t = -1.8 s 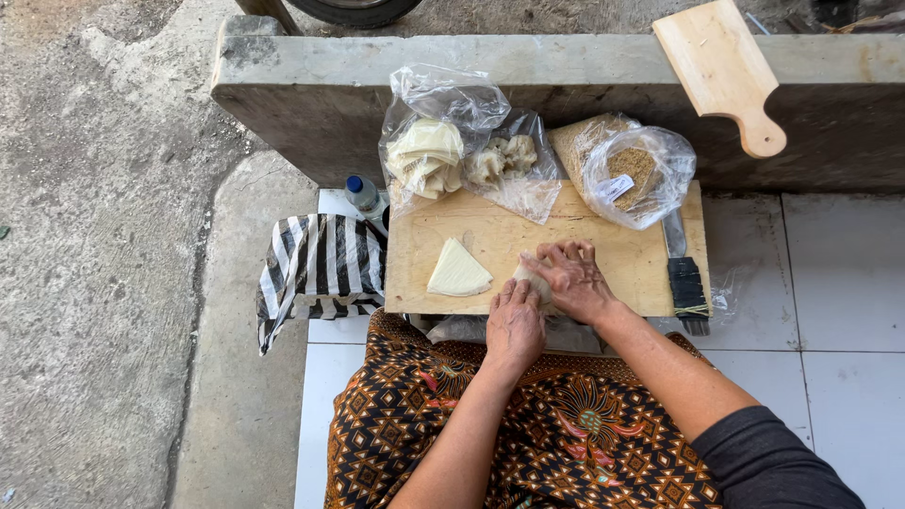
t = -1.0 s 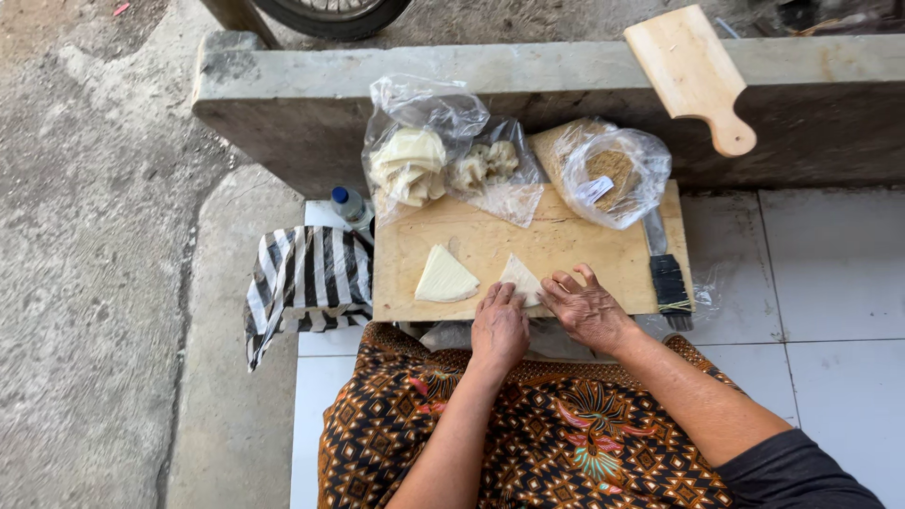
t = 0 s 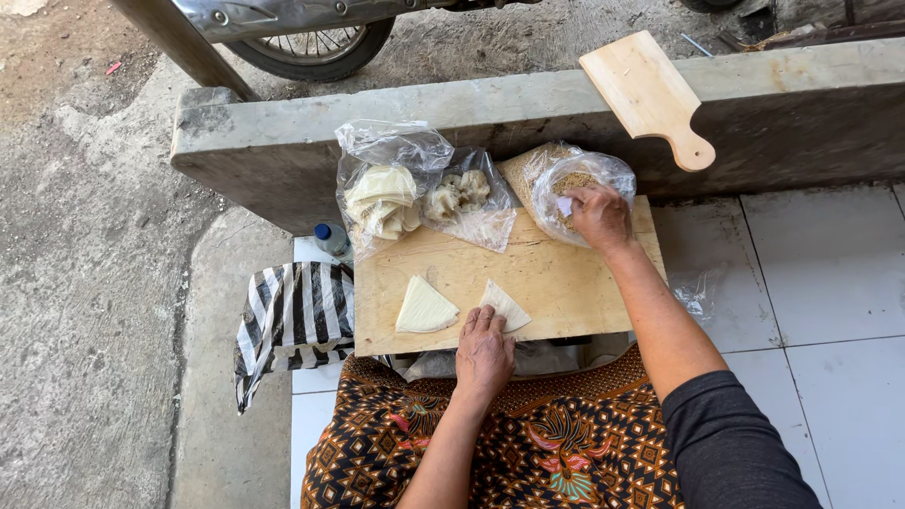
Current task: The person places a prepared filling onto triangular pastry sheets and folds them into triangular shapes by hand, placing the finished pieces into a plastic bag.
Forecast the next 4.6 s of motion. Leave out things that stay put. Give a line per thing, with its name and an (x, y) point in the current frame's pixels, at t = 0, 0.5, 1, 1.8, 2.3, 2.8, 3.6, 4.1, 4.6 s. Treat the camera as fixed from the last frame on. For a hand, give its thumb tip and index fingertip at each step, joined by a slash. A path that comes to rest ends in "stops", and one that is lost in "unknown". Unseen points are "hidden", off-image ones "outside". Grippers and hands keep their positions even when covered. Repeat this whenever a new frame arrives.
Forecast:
small white paper scoop: (566, 206) (560, 206) (581, 194) (583, 201) (581, 196) (546, 47) hidden hidden hidden
left hand: (510, 339)/(501, 318) (510, 339)/(500, 315) (512, 341)/(499, 317) (512, 339)/(500, 318) (515, 334)/(500, 313) (516, 331)/(500, 311) (489, 315)/(478, 301) (483, 325)/(474, 333) (558, 464)/(551, 460)
right hand: (575, 198)/(567, 193) (554, 204)/(549, 196) (592, 188)/(590, 186) (596, 204)/(582, 196) (597, 196)/(588, 187) (566, 51)/(560, 43) (543, 234)/(541, 235) (680, 280)/(675, 276) (656, 332)/(653, 330)

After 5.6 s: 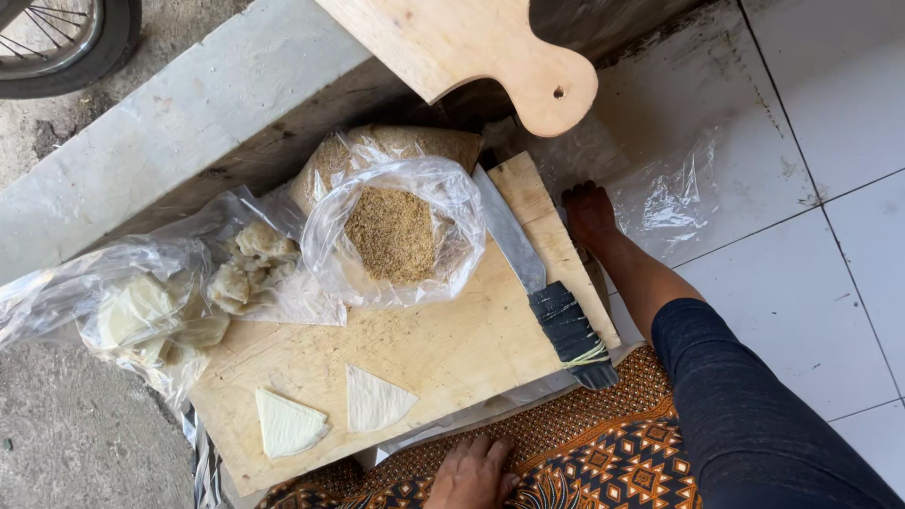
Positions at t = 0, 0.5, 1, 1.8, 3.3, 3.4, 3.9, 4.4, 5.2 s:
small white paper scoop: hidden (593, 220) (519, 386) (455, 410) (485, 230) (492, 238) (423, 404) (399, 434) (448, 231)
left hand: (516, 485)/(506, 446) (512, 465)/(505, 439) (510, 392)/(504, 367) (456, 364)/(458, 358) (422, 390)/(429, 383) (417, 392)/(421, 385) (409, 399)/(406, 393) (414, 394)/(411, 388) (419, 393)/(414, 391)
right hand: (571, 210)/(572, 202) (602, 217)/(592, 204) (531, 374)/(512, 347) (483, 422)/(456, 407) (519, 217)/(513, 203) (527, 225)/(521, 210) (460, 375)/(447, 372) (450, 422)/(424, 407) (474, 213)/(466, 208)

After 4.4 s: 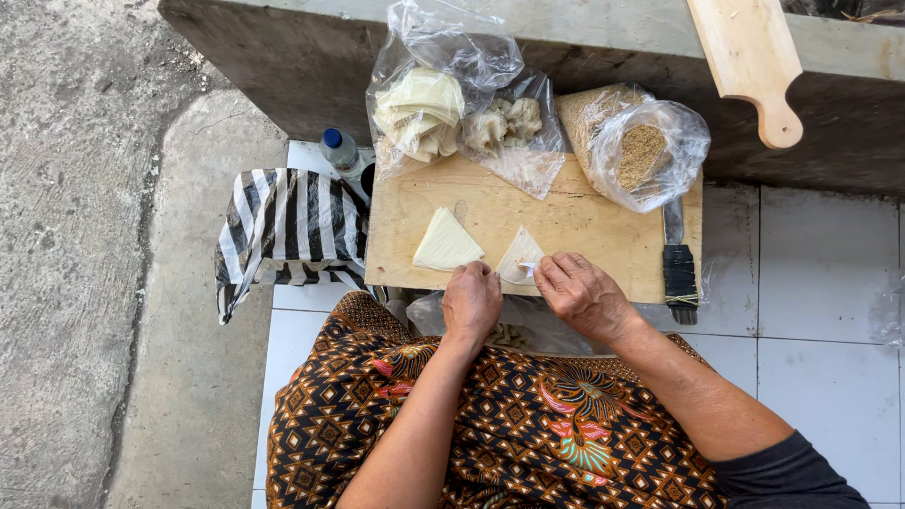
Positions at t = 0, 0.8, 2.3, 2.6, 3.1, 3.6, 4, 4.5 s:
small white paper scoop: (527, 267) (623, 160) (625, 196) (641, 171) (645, 187) stops
left hand: (496, 273)/(488, 272) (497, 276)/(492, 274) (496, 272)/(492, 270) (500, 267)/(497, 265) (499, 256)/(495, 251) (504, 264)/(498, 250) (503, 261)/(497, 262) (503, 267)/(498, 254)
right hand: (551, 288)/(540, 266) (626, 165)/(625, 158) (647, 198)/(639, 192) (647, 206)/(641, 185) (669, 208)/(682, 173) (544, 275)/(552, 270) (547, 273)/(552, 270) (545, 275)/(536, 260)

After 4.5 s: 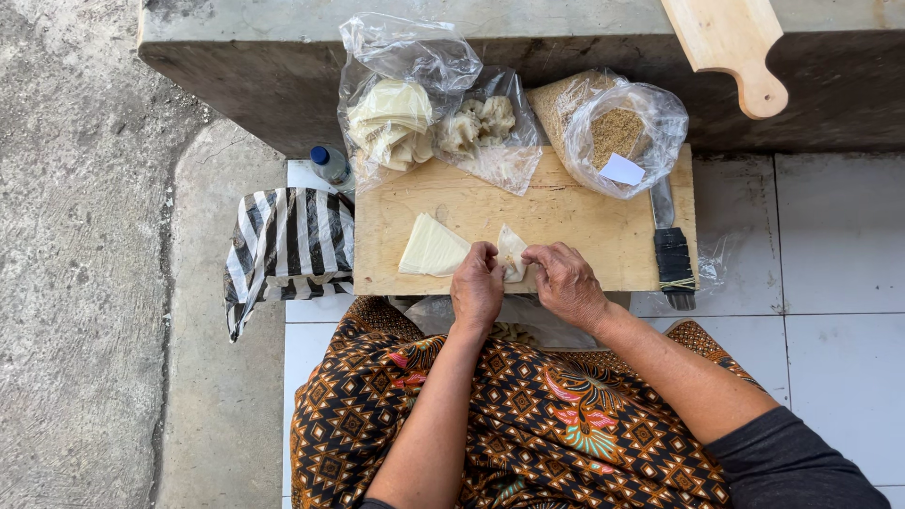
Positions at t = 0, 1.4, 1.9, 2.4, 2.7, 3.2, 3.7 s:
single triangular pastry sheet: (511, 256) (510, 247) (508, 255) (506, 253) (506, 252) (503, 248) (496, 241)
left hand: (499, 265)/(493, 253) (505, 261)/(500, 255) (500, 268)/(498, 267) (504, 273)/(501, 270) (501, 266)/(498, 264) (505, 285)/(503, 254) (483, 272)/(478, 235)
right hand: (540, 270)/(529, 256) (527, 267)/(522, 259) (517, 268)/(524, 263) (529, 275)/(520, 260) (528, 264)/(518, 253) (515, 277)/(512, 247) (510, 261)/(506, 231)

